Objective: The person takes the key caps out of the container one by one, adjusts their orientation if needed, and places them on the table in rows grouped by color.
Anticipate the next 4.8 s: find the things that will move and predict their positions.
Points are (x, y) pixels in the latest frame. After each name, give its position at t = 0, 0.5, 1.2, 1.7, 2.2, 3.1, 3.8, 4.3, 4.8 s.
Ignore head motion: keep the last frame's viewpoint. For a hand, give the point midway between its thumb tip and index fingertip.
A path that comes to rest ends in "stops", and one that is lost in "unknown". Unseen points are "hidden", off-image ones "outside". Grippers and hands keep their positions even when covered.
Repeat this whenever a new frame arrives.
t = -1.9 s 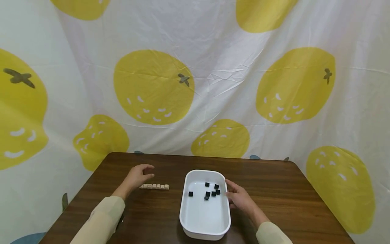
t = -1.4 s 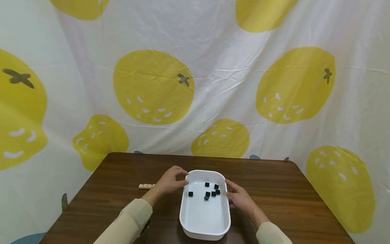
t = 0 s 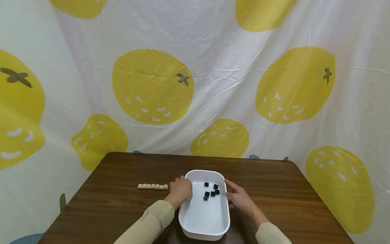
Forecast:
black key cap: hidden (192, 194) (192, 178) (187, 177) (180, 177) (172, 214) (171, 215) (169, 197) (163, 192)
left hand: (192, 189) (192, 188) (194, 177) (189, 175) (184, 175) (174, 184) (173, 211) (172, 193) (169, 188)

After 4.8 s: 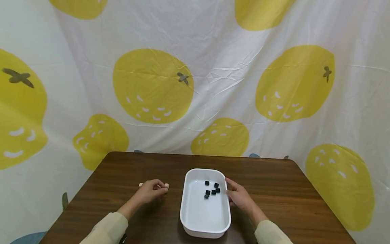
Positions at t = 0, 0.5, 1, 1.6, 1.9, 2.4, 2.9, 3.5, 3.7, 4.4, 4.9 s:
black key cap: (164, 190) (163, 194) (165, 199) stops
left hand: (170, 186) (168, 191) (169, 196) (168, 198) (168, 197) (182, 180) (208, 180) (207, 191) (208, 193) (209, 195) (209, 188)

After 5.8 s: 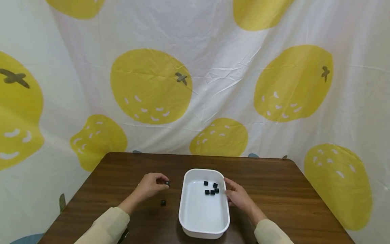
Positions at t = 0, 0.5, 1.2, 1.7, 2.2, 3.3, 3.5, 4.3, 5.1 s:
black key cap: (167, 183) (160, 188) (156, 199) (159, 201) (160, 201) hidden hidden (159, 202) (159, 202)
left hand: (173, 180) (164, 185) (161, 196) (164, 198) (164, 198) (200, 177) (205, 179) (209, 188) (208, 184)

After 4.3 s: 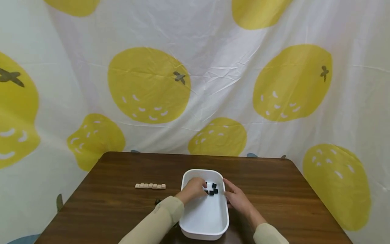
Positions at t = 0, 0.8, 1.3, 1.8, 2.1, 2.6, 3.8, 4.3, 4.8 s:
black key cap: (206, 192) (205, 187) (202, 183) (199, 180) (194, 180) (176, 179) (152, 198) (153, 201) (153, 201)
left hand: (208, 188) (206, 184) (205, 181) (204, 178) (198, 177) (180, 176) (157, 195) stops

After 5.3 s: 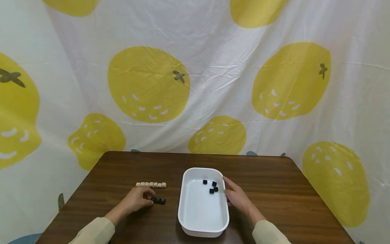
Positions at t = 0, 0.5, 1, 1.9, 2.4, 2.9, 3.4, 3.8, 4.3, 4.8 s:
black key cap: (211, 191) (211, 191) (211, 191) (211, 191) (212, 192) (211, 190) (211, 185) (209, 182) stops
left hand: (159, 195) (172, 183) (195, 177) (213, 186) (212, 189) (212, 188) (211, 183) (210, 180) (209, 180) (210, 177)

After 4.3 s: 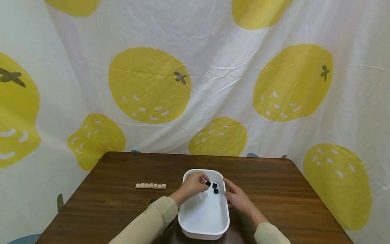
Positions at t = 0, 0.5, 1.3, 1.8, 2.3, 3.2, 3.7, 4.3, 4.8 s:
black key cap: (208, 184) (208, 182) (186, 175) (166, 180) (150, 191) (148, 200) (148, 200) (148, 202) hidden
left hand: (210, 181) (211, 179) (190, 173) (170, 178) (155, 188) (153, 197) (154, 196) (170, 183) (201, 179)

